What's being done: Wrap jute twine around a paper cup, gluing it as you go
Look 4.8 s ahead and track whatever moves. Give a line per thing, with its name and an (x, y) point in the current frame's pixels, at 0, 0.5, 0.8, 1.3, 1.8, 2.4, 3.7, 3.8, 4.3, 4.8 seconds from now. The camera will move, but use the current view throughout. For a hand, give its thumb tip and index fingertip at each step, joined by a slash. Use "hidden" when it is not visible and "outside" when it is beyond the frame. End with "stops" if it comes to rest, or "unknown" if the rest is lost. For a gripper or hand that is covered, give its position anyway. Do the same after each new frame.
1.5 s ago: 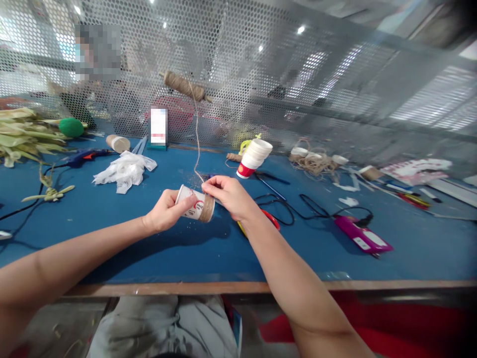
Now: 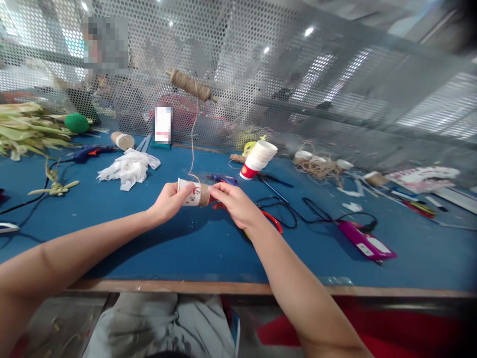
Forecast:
paper cup partly wrapped in twine: (193, 194) (191, 198) (193, 199) (194, 205) (192, 202) stops
blue hot glue gun: (227, 180) (227, 180) (227, 180) (226, 180) (226, 180) (234, 189) (231, 195) (231, 195) (230, 199) (230, 200)
left hand: (196, 184)/(197, 195) (198, 183)/(199, 194) (199, 187)/(197, 200) (198, 194)/(197, 204) (195, 193)/(192, 204) (193, 190)/(187, 203) (192, 189)/(189, 200) stops
right hand: (206, 190)/(209, 195) (204, 195)/(208, 198) (207, 187)/(202, 187) (215, 176)/(207, 179) (230, 189)/(230, 189) (224, 201)/(229, 205) (223, 208)/(231, 218) (223, 209)/(231, 218) (223, 212)/(231, 220) (223, 213)/(232, 221)

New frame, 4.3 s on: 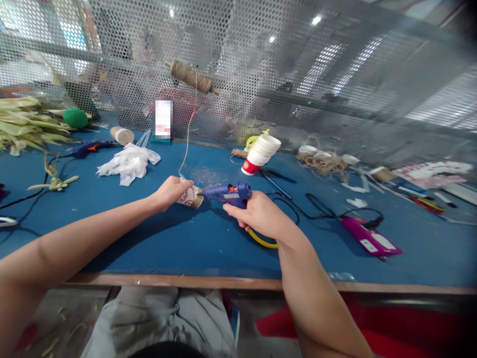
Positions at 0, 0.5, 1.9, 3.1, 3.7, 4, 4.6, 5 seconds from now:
blue hot glue gun: (231, 194) (231, 194) (231, 194) (229, 197) (231, 192) (231, 190) (226, 186) (236, 165)
right hand: (224, 207)/(233, 216) (224, 208)/(234, 216) (225, 207)/(234, 216) (224, 210)/(236, 219) (224, 205)/(232, 215) (224, 203)/(231, 213) (220, 199)/(226, 207) (231, 174)/(234, 176)

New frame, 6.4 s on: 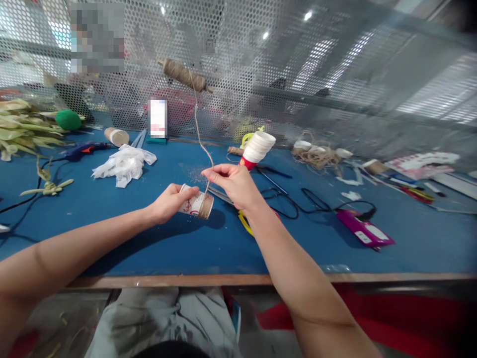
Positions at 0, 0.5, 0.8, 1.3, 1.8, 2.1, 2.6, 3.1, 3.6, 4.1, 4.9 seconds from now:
paper cup partly wrapped in twine: (197, 202) (195, 203) (196, 203) (198, 202) (199, 201) (199, 201) (192, 194) (191, 190) (191, 190) (186, 192) (191, 198)
strand of jute twine: (200, 143) (203, 142) (200, 142) (198, 143) (197, 142) (197, 142) (189, 141) stops
left hand: (201, 188)/(195, 202) (200, 188)/(195, 201) (201, 189)/(196, 202) (202, 192)/(198, 206) (199, 193)/(194, 208) (200, 195)/(192, 211) (193, 178)/(192, 190) (191, 178)/(191, 190) (193, 179)/(193, 192) (194, 180)/(192, 190) (197, 196)/(196, 203)
right hand: (203, 173)/(202, 173) (205, 175)/(204, 174) (205, 173)/(205, 174) (203, 177)/(202, 179) (200, 181)/(200, 182) (199, 183)/(198, 184) (208, 170)/(210, 182) (195, 197)/(204, 193) (203, 182)/(208, 189) (199, 201)/(204, 203) (231, 181)/(233, 181)

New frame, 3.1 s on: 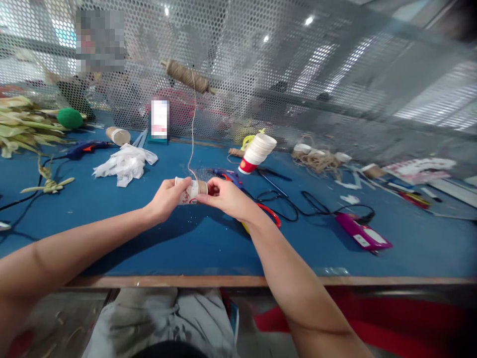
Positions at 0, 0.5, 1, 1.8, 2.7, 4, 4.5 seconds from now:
blue hot glue gun: (228, 176) (228, 176) (228, 176) (227, 174) (231, 187) (228, 195) (230, 191)
left hand: (192, 178)/(192, 191) (194, 180)/(194, 193) (195, 181)/(192, 191) (198, 197)/(196, 204) (193, 189)/(191, 197) (192, 186)/(191, 194) (193, 188)/(190, 198)
right hand: (196, 197)/(205, 194) (204, 183)/(208, 191) (200, 202)/(205, 204) (231, 182)/(233, 183) (223, 198)/(230, 207) (224, 204)/(233, 213) (223, 201)/(232, 209)

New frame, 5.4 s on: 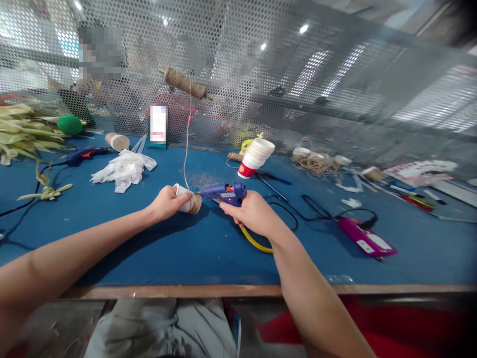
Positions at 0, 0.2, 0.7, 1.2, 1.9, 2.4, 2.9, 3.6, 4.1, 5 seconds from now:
blue hot glue gun: (227, 193) (227, 192) (228, 198) (226, 203) (228, 199) (227, 193) (230, 181) stops
strand of jute twine: (187, 147) (187, 147) (187, 147) (187, 147) (187, 147) (187, 147) (187, 147) (192, 143) (205, 140) (202, 143)
left hand: (191, 196)/(188, 206) (191, 196)/(188, 206) (192, 192)/(190, 201) (191, 193)/(192, 201) (192, 193)/(190, 201) (191, 195)/(188, 204) (192, 197)/(190, 204) (197, 201)/(190, 211) (198, 193)/(194, 201) (198, 201)/(197, 210)
right hand: (220, 204)/(229, 213) (220, 204)/(228, 213) (221, 209)/(231, 218) (221, 213)/(232, 221) (223, 209)/(233, 217) (220, 204)/(229, 213) (223, 190)/(228, 191) (198, 180)/(198, 186) (204, 180)/(206, 184) (200, 183)/(204, 189)

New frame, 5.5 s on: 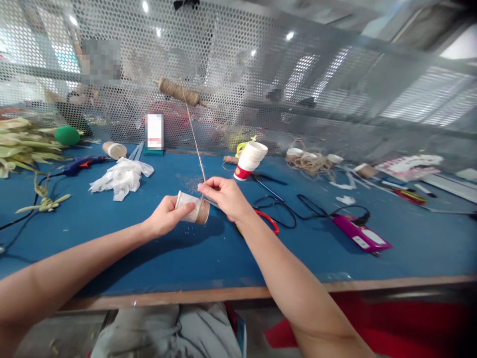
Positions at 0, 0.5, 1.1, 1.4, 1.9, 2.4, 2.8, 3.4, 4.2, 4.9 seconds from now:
paper cup partly wrapped in twine: (192, 209) (193, 208) (192, 205) (189, 209) (187, 209) (192, 214) (199, 224) (194, 213) (193, 215) (188, 206)
strand of jute twine: (198, 151) (194, 152) (192, 150) (189, 151) (188, 153) (190, 150) (176, 152) (176, 161) stops
left hand: (197, 204)/(196, 212) (195, 211)/(182, 222) (197, 214)/(189, 219) (196, 202)/(198, 205) (195, 206)/(193, 208) (198, 217)/(198, 215) (206, 228)/(206, 223) (200, 219)/(199, 216) (200, 223)/(197, 223) (192, 214)/(190, 216)
right hand: (198, 186)/(202, 192) (195, 190)/(199, 196) (196, 189)/(197, 194) (193, 194)/(195, 197) (190, 199)/(193, 199) (185, 142)/(187, 151) (189, 195)/(180, 199) (202, 180)/(200, 181) (229, 193)/(231, 192) (224, 198)/(223, 198)

